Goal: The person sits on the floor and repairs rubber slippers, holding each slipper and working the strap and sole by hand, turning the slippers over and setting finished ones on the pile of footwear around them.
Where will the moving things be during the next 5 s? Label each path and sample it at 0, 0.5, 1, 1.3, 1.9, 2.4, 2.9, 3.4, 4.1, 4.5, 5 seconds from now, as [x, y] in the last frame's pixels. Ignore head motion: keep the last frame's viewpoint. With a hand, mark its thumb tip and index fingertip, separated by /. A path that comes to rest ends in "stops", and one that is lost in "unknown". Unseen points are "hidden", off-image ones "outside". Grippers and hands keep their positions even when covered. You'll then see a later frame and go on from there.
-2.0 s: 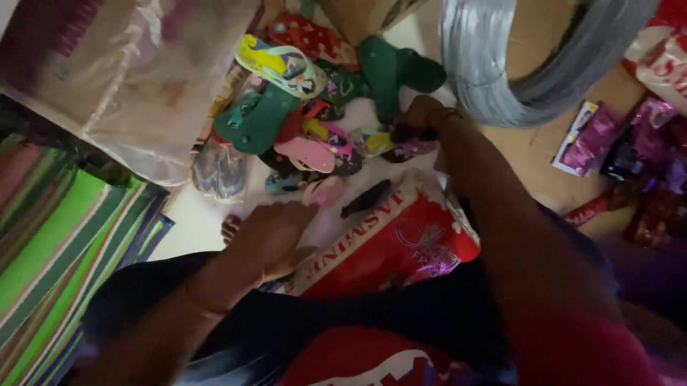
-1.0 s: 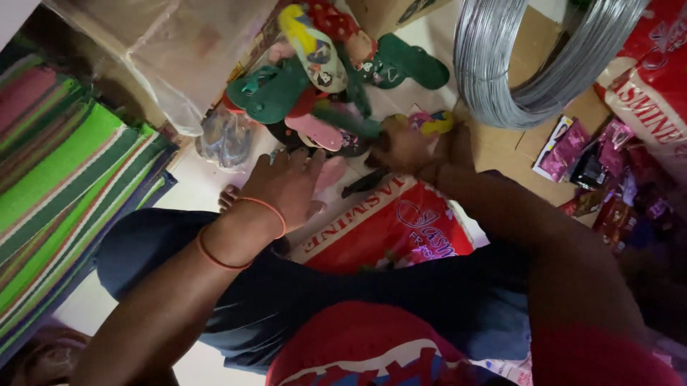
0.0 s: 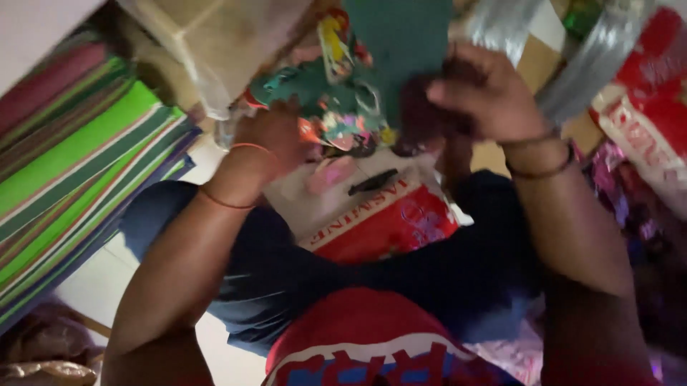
green flip-flop with orange rabbit print and purple charm: [338, 102] [343, 86] [348, 72] [332, 89] [292, 86] [290, 70] [310, 84] [278, 56] [290, 64] [302, 92] [312, 90]
green flip-flop with orange rabbit print: [399, 48] [457, 65] [444, 60] [455, 45] [369, 100] [338, 114] [353, 142] hidden hidden [348, 148] [354, 138]
dark maroon cloth: [435, 109] [498, 82] [481, 92] [461, 106] [415, 85] [392, 18] [290, 32] [272, 49] [288, 44] [332, 11] outside
left hand: [312, 149]/[292, 104] [300, 138]/[272, 89] [314, 86]/[341, 98] [314, 65]/[332, 65] [283, 79]/[293, 57] [239, 39]/[298, 41] [288, 55]/[310, 55] [262, 25]/[279, 42] [250, 26]/[270, 37] [285, 20]/[287, 39] [281, 47]/[318, 67]
right hand: [437, 97]/[428, 68] [523, 52]/[523, 49] [491, 75]/[487, 33] [470, 92]/[465, 48] [411, 95]/[393, 65] [389, 28]/outside [285, 43]/[290, 8] [265, 59]/[264, 36] [283, 49]/[273, 18] [325, 9]/outside outside

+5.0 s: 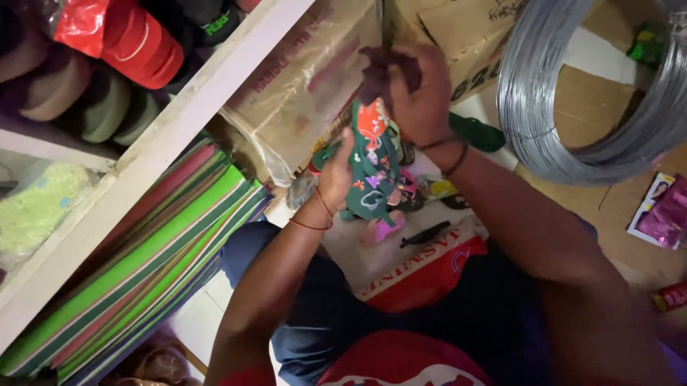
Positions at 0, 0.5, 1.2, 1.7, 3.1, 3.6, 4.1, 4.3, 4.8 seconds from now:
green flip-flop with orange rabbit print and purple charm: [371, 159] [368, 164] [365, 152] [366, 157] [357, 168] [340, 147] [340, 146] [353, 165] [336, 129]
green flip-flop with orange rabbit print: [403, 196] [408, 188] hidden hidden [398, 192] [393, 188] [387, 182] [385, 180] hidden
dark maroon cloth: [386, 73] [367, 102] [368, 107] [378, 92] [340, 126] [332, 138] [323, 155] [351, 106] [318, 156]
left hand: [341, 131]/[370, 142] [346, 156]/[351, 133] [341, 128]/[360, 134] [342, 129]/[360, 138] [337, 135]/[354, 144] [321, 122]/[343, 129] [326, 116]/[326, 150] [337, 129]/[368, 140] [317, 128]/[347, 137]
right hand: [391, 77]/[392, 57] [381, 99]/[372, 76] [384, 108]/[365, 84] [364, 98]/[374, 83] [340, 129]/[340, 109] [329, 145]/[326, 126] [327, 167]/[323, 151] [347, 114]/[350, 94] [323, 156]/[316, 134]

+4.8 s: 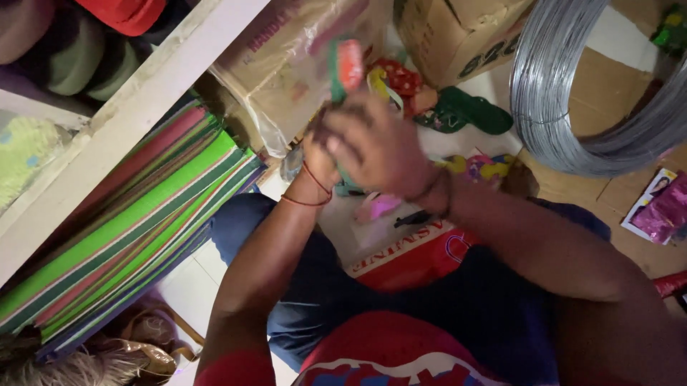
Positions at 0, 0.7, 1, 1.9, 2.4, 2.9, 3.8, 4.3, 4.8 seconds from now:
green flip-flop with orange rabbit print and purple charm: [346, 102] [301, 112] [321, 109] [301, 107] [303, 117] [318, 117] [322, 98] [343, 179] [343, 194]
green flip-flop with orange rabbit print: hidden hidden hidden [385, 122] [371, 168] [354, 192] [363, 211] [336, 89] [349, 88]
dark maroon cloth: [327, 134] [334, 145] [332, 132] [346, 152] [401, 128] [377, 170] [362, 179] [366, 199] [365, 153]
left hand: [325, 100]/[358, 112] [269, 90]/[303, 96] [299, 93]/[332, 107] [261, 101]/[300, 94] [255, 108]/[293, 88] [275, 117]/[302, 97] [369, 130]/[329, 119] [340, 117]/[318, 88] [343, 113]/[330, 96]
right hand: [333, 135]/[327, 108] [333, 153]/[325, 140] [321, 136]/[322, 120] [339, 172]/[331, 155] [401, 147]/[383, 107] [381, 190]/[360, 154] [365, 194]/[368, 163] [364, 208]/[363, 160] [366, 173]/[355, 147]

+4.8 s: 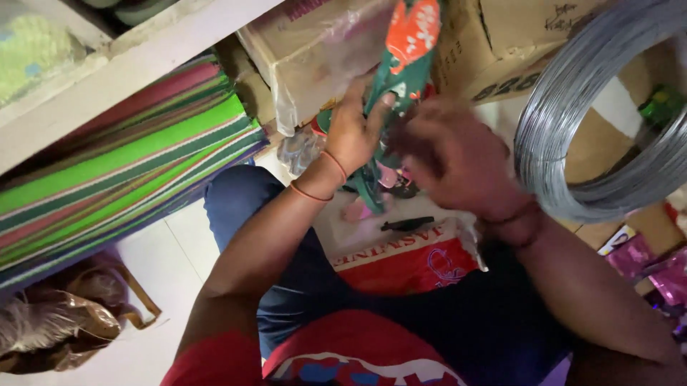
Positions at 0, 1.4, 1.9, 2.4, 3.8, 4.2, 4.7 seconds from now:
green flip-flop with orange rabbit print and purple charm: [367, 182] [354, 195] [354, 194] [355, 199] [351, 207] [352, 206] [354, 202]
green flip-flop with orange rabbit print: [403, 75] [401, 117] [400, 119] [404, 130] [405, 133] [415, 106] [399, 114]
dark maroon cloth: [413, 145] [413, 108] [412, 110] [415, 120] [409, 118] [385, 157] [408, 116]
left hand: [390, 99]/[379, 79] [386, 109]/[390, 104] [389, 108]/[391, 105] [394, 114]/[397, 110] [396, 118]/[406, 104] [387, 113]/[396, 102] [385, 121]/[391, 102]
right hand: [409, 166]/[405, 137] [417, 119]/[416, 95] [414, 126]/[409, 94] [412, 134]/[406, 107] [418, 146]/[416, 118] [387, 181]/[379, 160] [411, 148]/[415, 121]

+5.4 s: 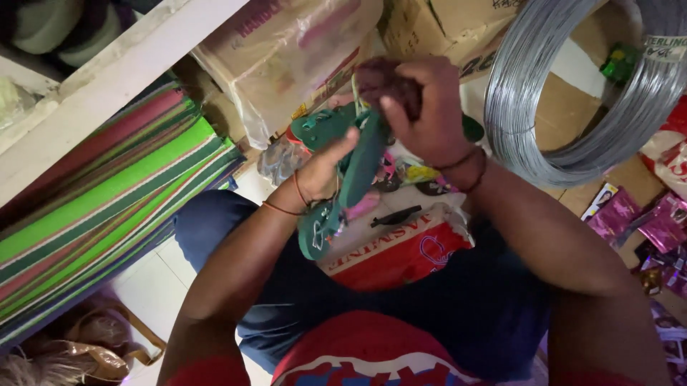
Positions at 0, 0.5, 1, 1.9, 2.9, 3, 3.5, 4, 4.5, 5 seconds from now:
green flip-flop with orange rabbit print and purple charm: [320, 227] [338, 209] [366, 204] hidden [357, 202] [364, 209] [346, 213] [329, 217] [353, 203] [325, 197]
green flip-flop with orange rabbit print: [367, 150] [363, 107] [362, 111] [356, 108] [358, 110] [360, 137] [361, 111] [367, 120] [345, 120] [321, 105]
dark maroon cloth: [386, 86] [332, 177] [343, 157] [325, 172] [341, 144] [368, 90] [324, 179] [339, 159] [421, 104] [362, 178]
left hand: [348, 128]/[380, 142] [349, 134]/[355, 113] [345, 116]/[347, 101] [331, 114]/[350, 104] [333, 110]/[355, 105] [344, 118]/[374, 130] [336, 114]/[361, 115] [341, 132]/[361, 124] [319, 108]/[360, 114] [295, 102]/[333, 92]
right hand: [387, 98]/[404, 68] [347, 188]/[334, 167] [339, 162]/[336, 133] [335, 176]/[328, 152] [339, 169]/[337, 146] [356, 118]/[364, 90] [327, 203]/[337, 189] [345, 176]/[339, 166] [413, 108]/[410, 90] [355, 197]/[352, 151]

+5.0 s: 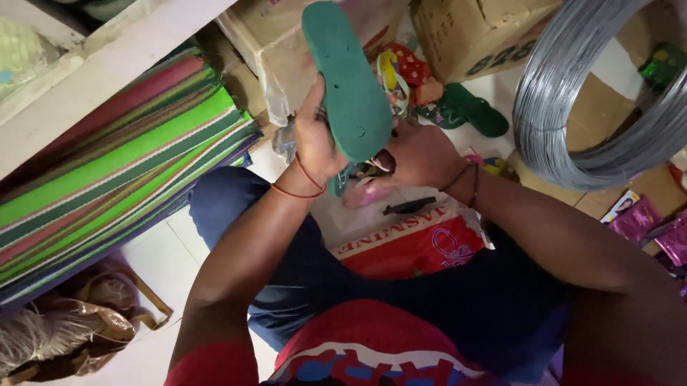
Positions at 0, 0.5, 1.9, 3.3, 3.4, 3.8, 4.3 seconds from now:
green flip-flop with orange rabbit print and purple charm: [343, 180] [361, 183] [407, 70] hidden hidden [322, 176] hidden
green flip-flop with orange rabbit print: [347, 83] [342, 82] [358, 106] [373, 100] [372, 99] [371, 104] [357, 103]
dark maroon cloth: [380, 163] [403, 195] [434, 132] [408, 140] [408, 140] [418, 166] [432, 77]
left hand: [319, 78]/[361, 69] [312, 77]/[358, 62] [350, 96]/[333, 62] [383, 102]/[361, 81] [381, 100]/[363, 79] [368, 101]/[357, 96] [355, 96]/[343, 78]
right hand: [371, 182]/[372, 135] [384, 182]/[384, 184] [411, 120]/[408, 112] [382, 150]/[384, 140] [385, 151]/[386, 141] [391, 162]/[385, 152] [417, 96]/[423, 50]

